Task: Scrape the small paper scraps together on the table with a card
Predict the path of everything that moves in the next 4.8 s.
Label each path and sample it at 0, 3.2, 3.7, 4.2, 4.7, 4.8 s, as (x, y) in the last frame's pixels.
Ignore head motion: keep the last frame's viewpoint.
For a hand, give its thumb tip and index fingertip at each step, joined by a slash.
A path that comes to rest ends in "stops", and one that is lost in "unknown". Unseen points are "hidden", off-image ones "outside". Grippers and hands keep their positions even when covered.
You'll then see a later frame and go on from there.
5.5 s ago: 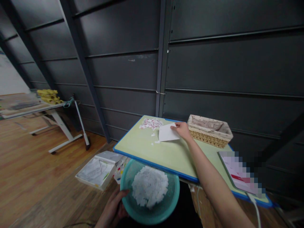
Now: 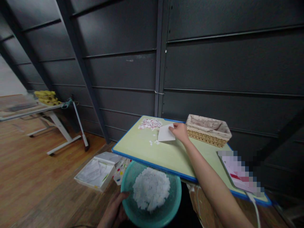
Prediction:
white card: (166, 133) (158, 141) (159, 143) (169, 132) (166, 132) (166, 133)
small white paper scraps: (155, 142) (147, 152) (151, 147) (154, 143) stops
right hand: (171, 128)/(169, 129) (160, 135)/(161, 137) (161, 136)/(161, 136) (175, 124)/(175, 129) (171, 125)/(171, 129) (171, 126)/(170, 129)

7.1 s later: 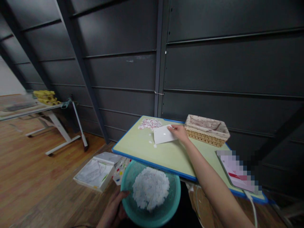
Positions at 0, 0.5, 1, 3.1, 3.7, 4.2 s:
white card: (164, 134) (158, 134) (163, 136) (156, 133) stops
right hand: (168, 127)/(167, 129) (163, 129)/(162, 130) (166, 129)/(169, 132) (162, 129)/(161, 128) stops

